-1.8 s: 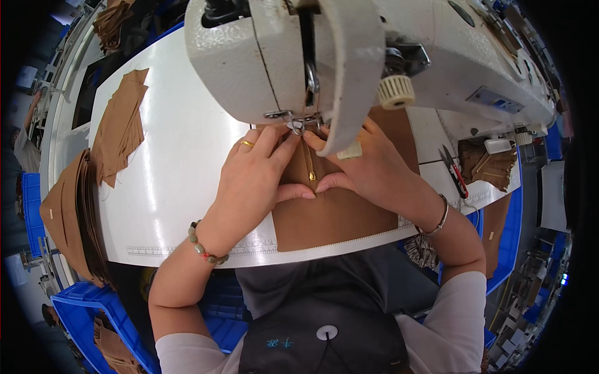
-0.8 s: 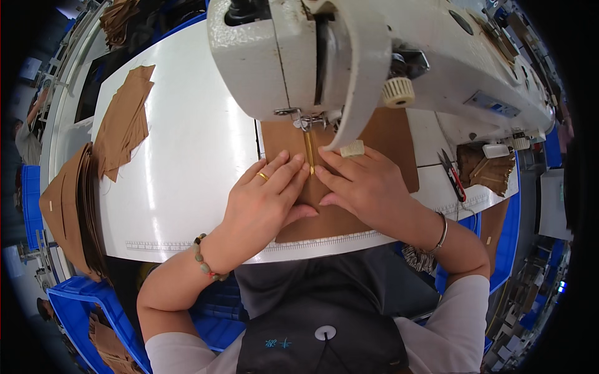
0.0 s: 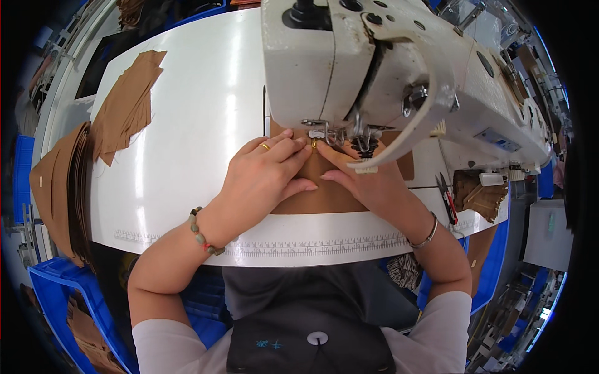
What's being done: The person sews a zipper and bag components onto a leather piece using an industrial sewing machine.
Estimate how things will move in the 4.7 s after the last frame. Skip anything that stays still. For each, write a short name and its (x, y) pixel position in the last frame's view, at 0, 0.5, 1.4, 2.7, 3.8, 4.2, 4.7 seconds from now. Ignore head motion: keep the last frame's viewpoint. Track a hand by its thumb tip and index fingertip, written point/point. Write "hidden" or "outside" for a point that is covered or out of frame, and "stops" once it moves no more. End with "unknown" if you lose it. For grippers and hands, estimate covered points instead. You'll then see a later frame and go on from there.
left hand: (310, 187)/(306, 149) (308, 195)/(305, 152) (299, 164)/(303, 151) (305, 202)/(310, 156) (307, 189)/(303, 148) (307, 187)/(301, 147) (315, 187)/(308, 146)
right hand: (326, 181)/(325, 152) (328, 174)/(323, 142) (348, 163)/(348, 155) (349, 148)/(342, 152) (321, 175)/(324, 162) (319, 172)/(325, 157) (555, 113)/(549, 107)

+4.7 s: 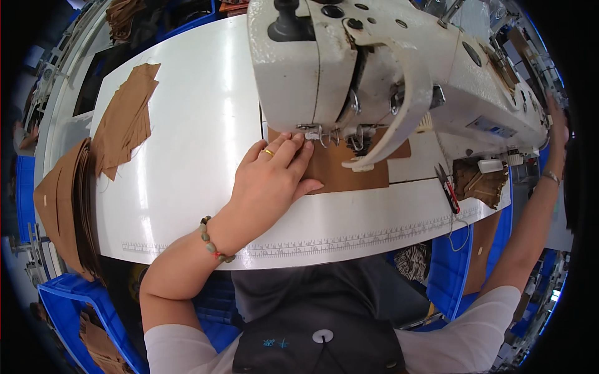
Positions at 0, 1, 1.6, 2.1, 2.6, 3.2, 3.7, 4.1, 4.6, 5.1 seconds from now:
large brown panel with zipper: (333, 151) (333, 154) (330, 151) (333, 153) (362, 171) (348, 187) (351, 187) (348, 187) (350, 184) (354, 182)
left hand: (316, 186)/(306, 147) (313, 184)/(304, 148) (313, 184)/(302, 147) (308, 178)/(304, 146) (328, 238)/(321, 223) (328, 272)/(322, 248) (312, 207)/(299, 159) (311, 208)/(295, 161) (314, 204)/(298, 156) (317, 197)/(306, 151)
right hand: (550, 94)/(544, 88) (550, 129)/(546, 123) (541, 141)/(538, 132) (440, 172)/(441, 159) (355, 221)/(373, 217) (331, 197)/(324, 164) (331, 198)/(330, 169) (324, 196)/(329, 167) (323, 190)/(324, 156) (549, 106)/(545, 106)

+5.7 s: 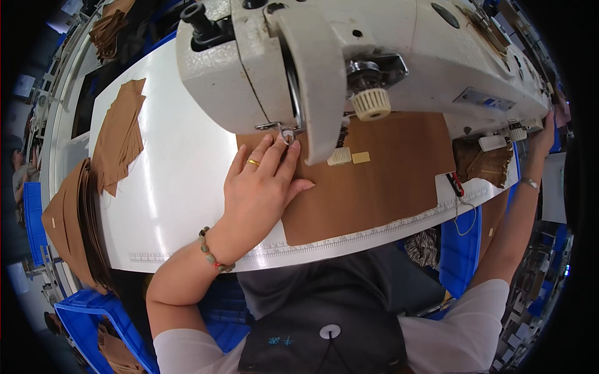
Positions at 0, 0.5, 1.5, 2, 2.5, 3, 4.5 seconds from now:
large brown panel with zipper: (346, 173) (345, 166) (343, 162) (344, 164) (345, 165) (346, 161) (341, 155)
red and black thread snips: (454, 181) (454, 181) (454, 181) (454, 181) (454, 181) (454, 181) (448, 166)
left hand: (307, 184)/(292, 146) (301, 183)/(290, 144) (302, 180)/(287, 144) (304, 183)/(289, 144) (306, 184)/(292, 144) (307, 180)/(292, 138) outside

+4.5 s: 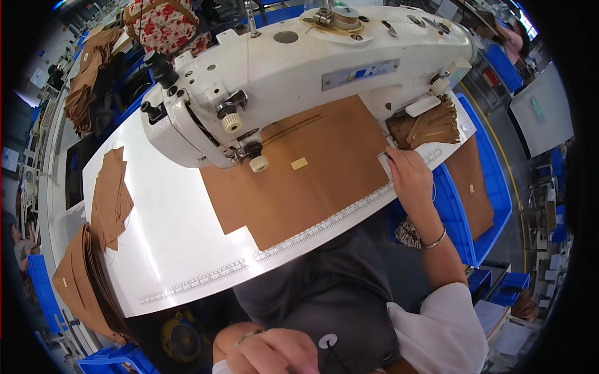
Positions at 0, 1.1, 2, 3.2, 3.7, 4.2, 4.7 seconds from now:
large brown panel with zipper: (292, 170) (314, 228) (311, 232) hidden hidden hidden hidden
red and black thread snips: (391, 146) (276, 204) (371, 135) (394, 149) stops
brown zipper with gold teeth: hidden hidden hidden hidden (449, 124) (346, 189) (299, 206)
left hand: outside (288, 289)/(292, 278) (279, 290)/(284, 282) (266, 264)/(249, 240) (268, 262)/(254, 241) (271, 258)/(263, 238) (240, 185)/(226, 161)
right hand: (389, 162)/(390, 148) (286, 203)/(282, 196) (366, 143)/(360, 131) (448, 128)/(446, 120) (455, 111)/(450, 104) (363, 193)/(359, 190) (306, 187)/(290, 177)

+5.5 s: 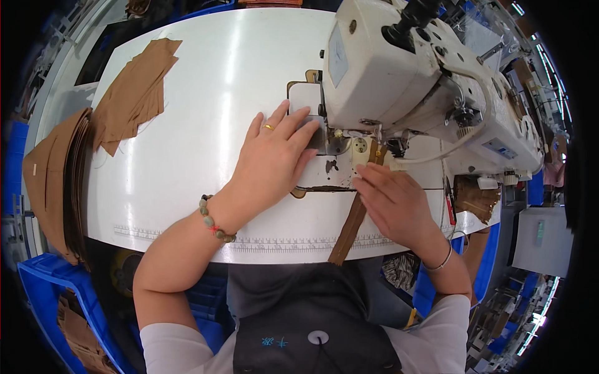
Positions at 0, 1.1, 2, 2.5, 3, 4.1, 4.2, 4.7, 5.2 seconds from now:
brown zipper with gold teeth: (360, 204) (352, 204) (353, 205) (357, 211) (360, 217) (340, 201) stops
small brown fabric rectangle: hidden (140, 86) (136, 82) (218, 158) (342, 224) (343, 212) (344, 212) (347, 216) (350, 216)
left hand: (306, 151)/(309, 124) (296, 148)/(314, 129) (133, 91)/(133, 92) (199, 154)/(208, 142) (293, 218)/(293, 197) (293, 185)/(312, 164) (294, 184)/(314, 161) (297, 187)/(312, 163) (299, 191)/(313, 161)
right hand: (363, 209)/(352, 188) (372, 196)/(365, 170) (366, 200)/(360, 176) (369, 203)/(366, 190) (353, 191)/(345, 179) (340, 185)/(324, 167) (340, 184)/(324, 167) (336, 177)/(323, 159) (341, 181)/(328, 167)

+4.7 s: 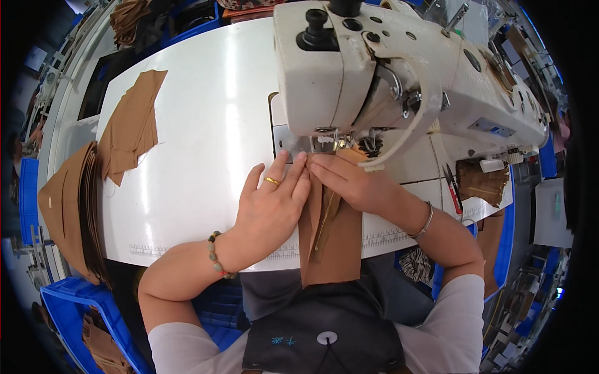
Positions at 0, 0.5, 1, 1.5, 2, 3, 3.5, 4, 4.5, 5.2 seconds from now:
brown zipper with gold teeth: (330, 204) (333, 203) (334, 204) (339, 188) (343, 200) (343, 286) (342, 270) (339, 210) (343, 218) (325, 201)
small brown fabric rectangle: (331, 221) (334, 220) (334, 220) (344, 207) (345, 207) (346, 208) (344, 199) stops
left hand: (291, 194)/(302, 170) (293, 199)/(303, 167) (294, 198)/(304, 165) (299, 173)/(311, 145) (304, 251)/(320, 224) (290, 226)/(307, 205) (322, 207)/(315, 164) (322, 209)/(313, 166) (323, 209)/(317, 165) (310, 211)/(309, 159)
right hand: (329, 181)/(311, 164) (334, 184)/(317, 172) (337, 187)/(321, 171) (334, 161)/(327, 152) (338, 182)/(319, 166) (346, 281)/(326, 260) (350, 223)/(359, 217) (337, 187)/(321, 171) (354, 208)/(344, 194) (338, 184)/(325, 171)

